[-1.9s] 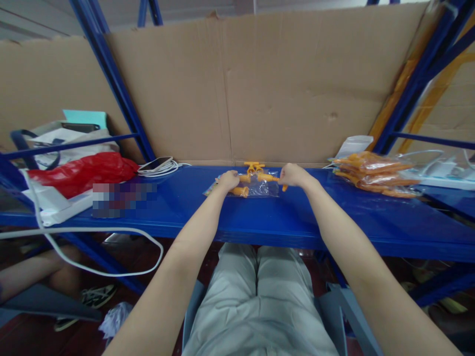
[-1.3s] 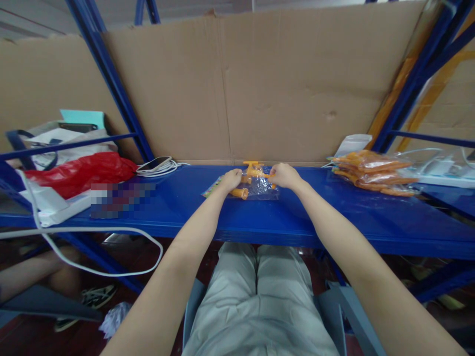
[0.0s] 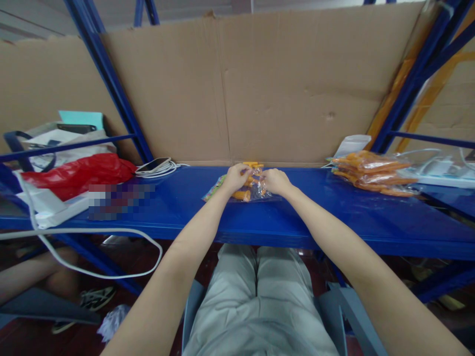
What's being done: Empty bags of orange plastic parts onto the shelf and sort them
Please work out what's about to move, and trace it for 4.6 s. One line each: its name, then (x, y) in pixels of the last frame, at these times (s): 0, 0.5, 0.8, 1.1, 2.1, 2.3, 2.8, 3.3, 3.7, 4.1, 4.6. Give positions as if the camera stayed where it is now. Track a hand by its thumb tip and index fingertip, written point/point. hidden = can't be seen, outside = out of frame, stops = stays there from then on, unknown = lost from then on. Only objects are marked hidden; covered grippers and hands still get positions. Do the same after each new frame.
left hand: (249, 170)/(253, 172) (253, 172)/(256, 173) (250, 171)/(255, 169) (248, 171)/(253, 166) (254, 174)/(255, 165) (254, 174)/(253, 166) (254, 174)/(254, 165) (250, 171)/(251, 161) (253, 177)/(254, 168) (253, 178)/(256, 173) (253, 178)/(255, 174)
right hand: (259, 181)/(260, 180) (255, 176)/(258, 175) (257, 176)/(260, 176) (259, 176)/(262, 177) (261, 174)/(262, 173) (259, 177)/(260, 172) (257, 180)/(257, 176) (258, 179)/(258, 177) (266, 178)/(265, 178) (270, 188)/(259, 178) (274, 186)/(267, 180)

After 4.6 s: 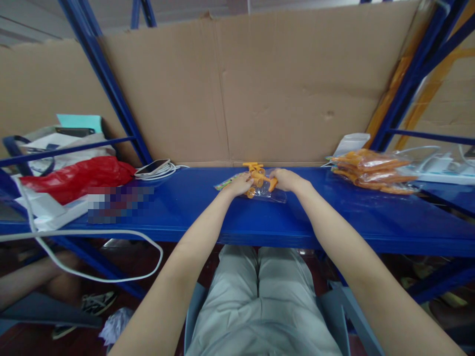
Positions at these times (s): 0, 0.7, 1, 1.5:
right hand: (274, 186)/(267, 180) (274, 187)/(276, 190) (272, 184)/(273, 188) (269, 177)/(265, 178)

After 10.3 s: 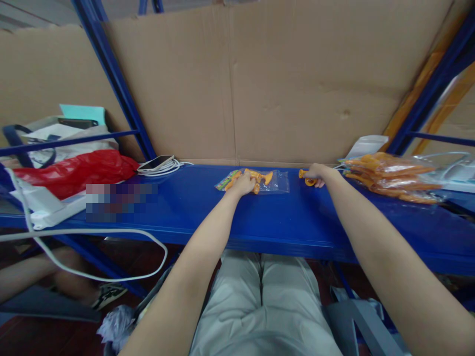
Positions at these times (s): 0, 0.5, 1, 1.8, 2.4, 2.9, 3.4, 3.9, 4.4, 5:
clear plastic bag of orange parts: (254, 182) (252, 182) (252, 182) (252, 182) (253, 182) (255, 181) (258, 181) (263, 186) stops
orange plastic part: (311, 182) (314, 182) (312, 182) (309, 176) (287, 184) (279, 182) (278, 182) (277, 188) (274, 188) (272, 188)
orange plastic part: (306, 174) (313, 176) (317, 178) (338, 187) stops
right hand: (300, 180)/(307, 182) (312, 187)/(308, 178) (308, 188)/(313, 186) (308, 181)/(303, 176) (287, 185)/(281, 182) (277, 183)/(277, 184) (275, 184)/(278, 186) (274, 191)/(284, 194) (273, 189)/(272, 191) (275, 186)/(269, 185)

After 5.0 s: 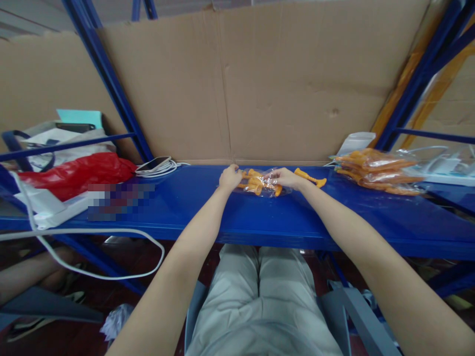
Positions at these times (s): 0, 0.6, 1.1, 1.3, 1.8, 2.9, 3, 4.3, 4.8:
right hand: (268, 183)/(263, 182) (269, 194)/(276, 192) (274, 184)/(274, 183) (269, 183)/(269, 181) (267, 180)/(264, 174) (263, 188)/(257, 178) (264, 189)/(257, 177) (268, 182)/(263, 182) unknown

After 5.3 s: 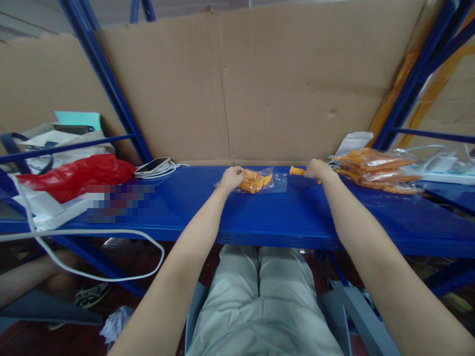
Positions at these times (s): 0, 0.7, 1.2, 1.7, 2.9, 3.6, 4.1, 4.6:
orange plastic part: (306, 174) (282, 179) (270, 181) (266, 182) (262, 184) stops
left hand: (241, 173)/(246, 174) (236, 168)/(241, 169) (232, 170)/(234, 169) (232, 169)/(235, 169) (233, 169)/(237, 170) (235, 171)/(239, 171) (240, 174)/(242, 173) (244, 171)/(243, 175)
right hand: (304, 175)/(307, 172) (286, 182)/(283, 181) (277, 182)/(271, 183) (270, 186)/(269, 188) (259, 187)/(261, 190) (259, 184)/(261, 188) (256, 185)/(259, 186) (270, 191)/(258, 187)

